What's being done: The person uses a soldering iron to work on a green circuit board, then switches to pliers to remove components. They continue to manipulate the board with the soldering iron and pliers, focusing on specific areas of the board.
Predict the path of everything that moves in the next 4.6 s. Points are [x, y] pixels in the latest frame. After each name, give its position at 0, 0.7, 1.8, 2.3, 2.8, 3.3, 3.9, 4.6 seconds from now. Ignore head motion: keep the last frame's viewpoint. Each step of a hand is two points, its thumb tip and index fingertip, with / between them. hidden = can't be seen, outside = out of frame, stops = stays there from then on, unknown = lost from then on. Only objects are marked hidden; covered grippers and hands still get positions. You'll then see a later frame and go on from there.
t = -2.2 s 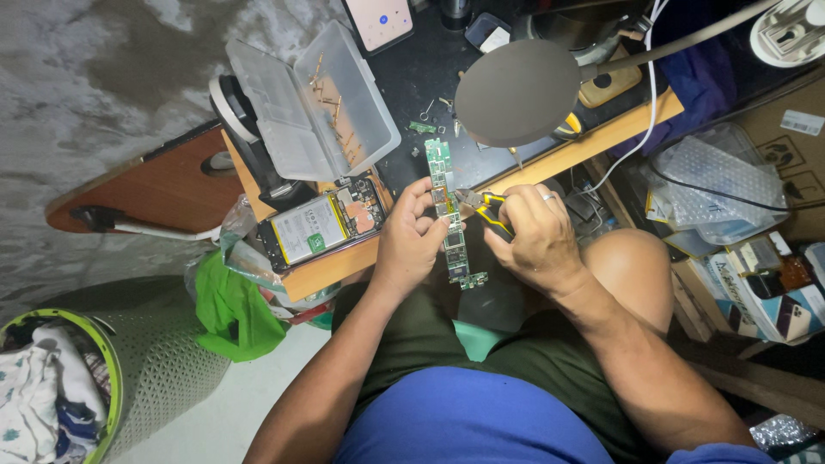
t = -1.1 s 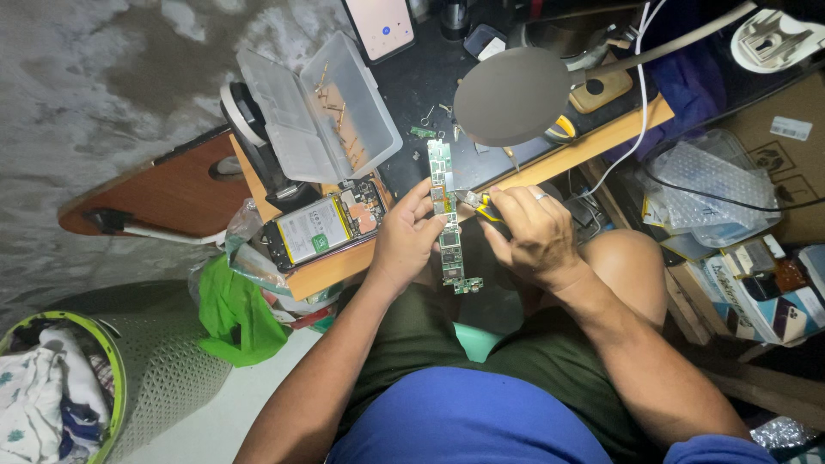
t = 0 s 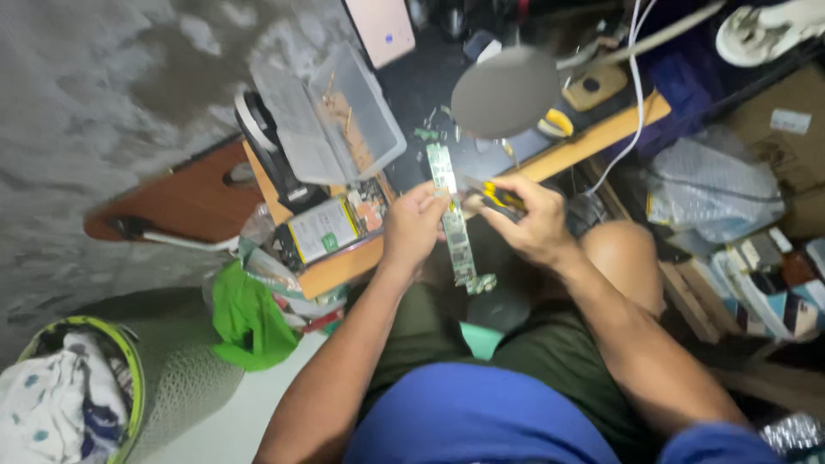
yellow and black cutting pliers: [496, 197] [481, 214] [479, 210] [476, 207] [477, 206] [481, 205] [497, 203] [496, 200]
right hand: [481, 209]/[493, 183] [478, 235]/[496, 224] [473, 225]/[481, 186] [472, 221]/[478, 182] [477, 221]/[479, 184] [475, 218]/[478, 186] [486, 214]/[495, 187] [482, 219]/[479, 195]

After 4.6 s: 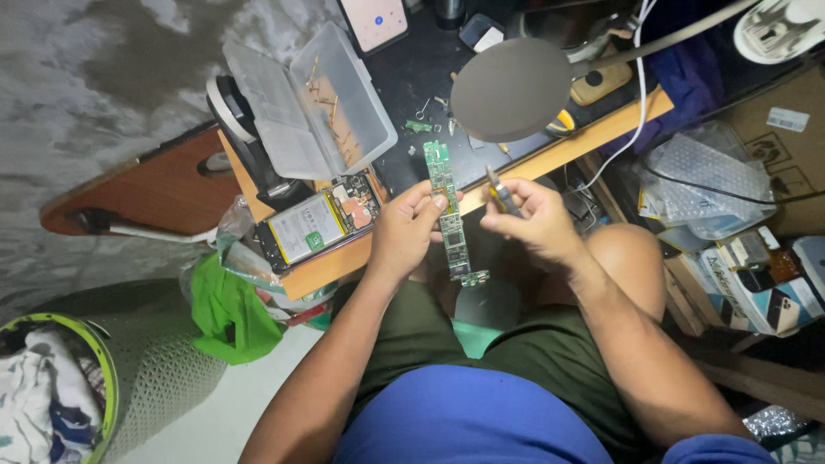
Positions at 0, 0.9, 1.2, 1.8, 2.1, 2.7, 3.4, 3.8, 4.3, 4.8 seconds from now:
long green circuit board: [450, 213] [469, 206] [467, 206] [464, 213] [466, 211] [470, 206] [456, 211] [445, 201] [431, 159] [431, 147]
yellow and black cutting pliers: [504, 201] [502, 209] [500, 209] [496, 223] [496, 223] [498, 221] [501, 213] [510, 208] [506, 205] [502, 206]
left hand: [442, 198]/[452, 184] [463, 266]/[461, 238] [462, 269]/[460, 238] [452, 201]/[446, 192] [455, 201]/[450, 198] [460, 202]/[450, 202] [452, 228]/[452, 208] [443, 218]/[441, 200] [429, 180]/[427, 167] [430, 167]/[429, 156]
right hand: [489, 221]/[486, 195] [480, 231]/[484, 204] [478, 233]/[482, 205] [477, 245]/[474, 215] [472, 238]/[474, 215] [477, 233]/[480, 210] [484, 227]/[489, 202] [498, 213]/[536, 224] [495, 218]/[519, 224] [493, 228]/[519, 227]

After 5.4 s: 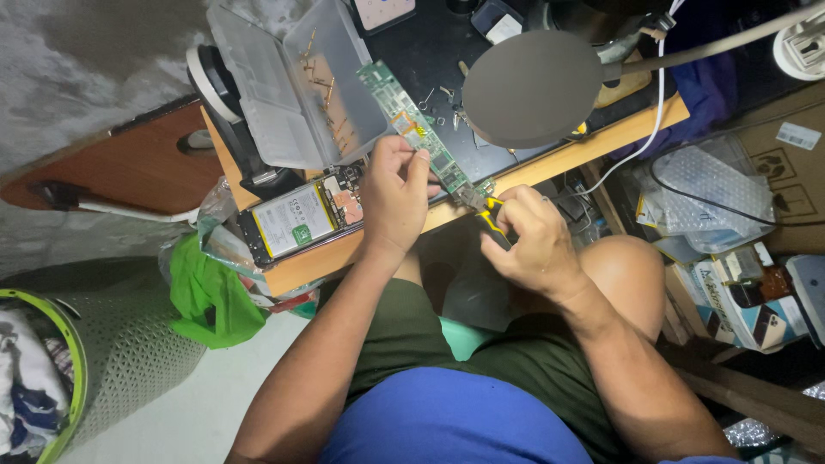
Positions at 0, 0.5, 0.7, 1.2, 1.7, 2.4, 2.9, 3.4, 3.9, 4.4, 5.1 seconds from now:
long green circuit board: [416, 134] [409, 135] [405, 137] [403, 139] [402, 142] [403, 150] [403, 151] [401, 166] [414, 196] [418, 280] [429, 253]
yellow and black cutting pliers: [490, 215] [486, 218] [485, 218] [480, 220] [477, 223] [477, 227] [483, 224] [506, 218] [514, 194] [501, 211] [510, 202]
left hand: [425, 150]/[416, 147] [442, 158]/[424, 152] [441, 156]/[419, 156] [444, 159]/[424, 156] [441, 160]/[421, 157] [443, 165]/[429, 166] [446, 165]/[431, 170] [435, 173]/[427, 175] [449, 204]/[444, 197] [457, 244]/[478, 229] [438, 220]/[452, 194]
right hand: [486, 236]/[510, 230] [480, 242]/[496, 220] [480, 242]/[492, 213] [475, 246]/[493, 230] [470, 244]/[487, 228] [465, 248]/[486, 222] [471, 235]/[483, 205] [493, 222]/[522, 207] [496, 212]/[499, 213] [487, 230]/[504, 226] [495, 221]/[524, 223]

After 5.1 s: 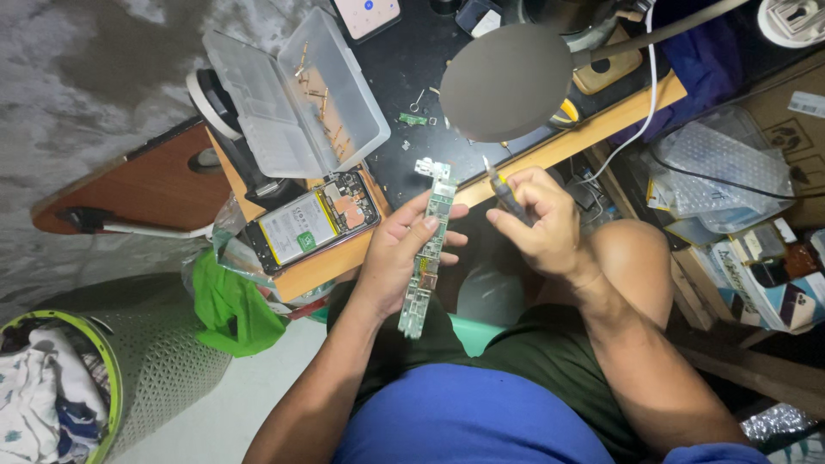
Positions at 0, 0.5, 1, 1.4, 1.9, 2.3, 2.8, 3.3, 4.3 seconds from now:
yellow and black cutting pliers: [505, 196] [484, 216] [473, 222] [471, 220] [470, 220] [469, 221] [468, 221] [469, 218] [492, 197]
left hand: [433, 218]/[447, 192] [427, 214]/[439, 190] [430, 219]/[434, 193] [433, 222]/[430, 195] [424, 211]/[437, 197] [425, 209]/[438, 198] [426, 208]/[440, 199] [426, 205]/[441, 198] [437, 203]/[449, 192]
right hand: [491, 216]/[520, 216] [473, 242]/[498, 229] [469, 243]/[481, 200] [467, 239]/[476, 201] [467, 241]/[473, 204] [466, 237]/[471, 203] [469, 233]/[469, 200] [470, 230]/[469, 199] [483, 211]/[507, 211]

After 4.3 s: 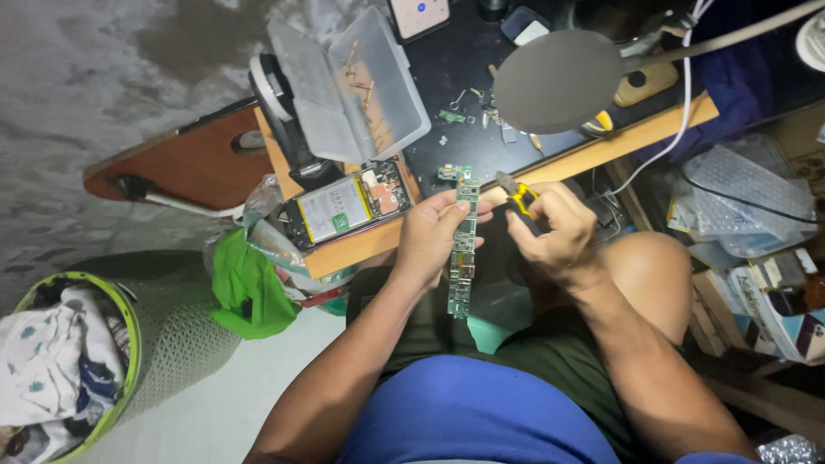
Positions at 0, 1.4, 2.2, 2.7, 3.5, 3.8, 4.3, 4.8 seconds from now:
long green circuit board: [464, 241] [501, 203] [481, 173] [491, 169] [492, 182] [491, 180] [492, 180] [490, 190]
yellow and black cutting pliers: [522, 200] [555, 195] [590, 181] [594, 173] [581, 176] stops
left hand: [465, 203]/[477, 194] [502, 221]/[499, 189] [457, 185]/[452, 150] [463, 184]/[459, 155] [477, 228]/[458, 210] [476, 225]/[455, 209] [476, 224]/[455, 209] [450, 213]/[446, 179]
right hand: [512, 213]/[535, 214] [533, 196]/[544, 170] [571, 171]/[593, 150] [573, 166]/[594, 147] [558, 183]/[573, 155] [557, 185]/[570, 154] unknown

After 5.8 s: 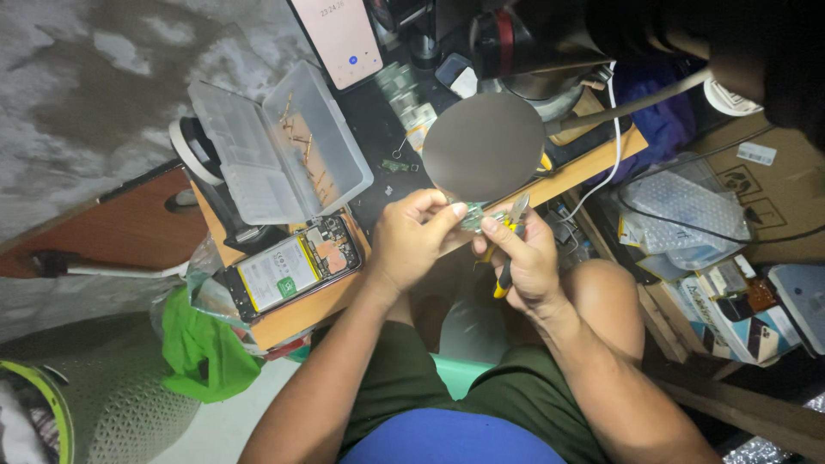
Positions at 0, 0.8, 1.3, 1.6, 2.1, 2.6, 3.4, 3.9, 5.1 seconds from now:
long green circuit board: [425, 139] [434, 160] [440, 160] [441, 160] [440, 160] [441, 161] [441, 160] [441, 159] [417, 175]
yellow and black cutting pliers: [504, 240] [500, 246] [500, 246] [499, 246] [498, 246] [497, 247] [497, 247] [497, 246] [529, 275]
left hand: [458, 210]/[453, 217] [431, 197]/[442, 195] [434, 200]/[442, 191] [435, 200]/[443, 191] [435, 201]/[443, 192] [435, 201]/[442, 191] [434, 200]/[442, 192] [435, 199]/[440, 192] [420, 178]/[434, 187]
right hand: [486, 223]/[491, 216] [470, 239]/[479, 230] [469, 241]/[478, 231] [469, 241]/[477, 231] [468, 242]/[476, 232] [468, 241]/[475, 232] [468, 240]/[474, 230] [467, 239]/[474, 231] [531, 254]/[492, 243]

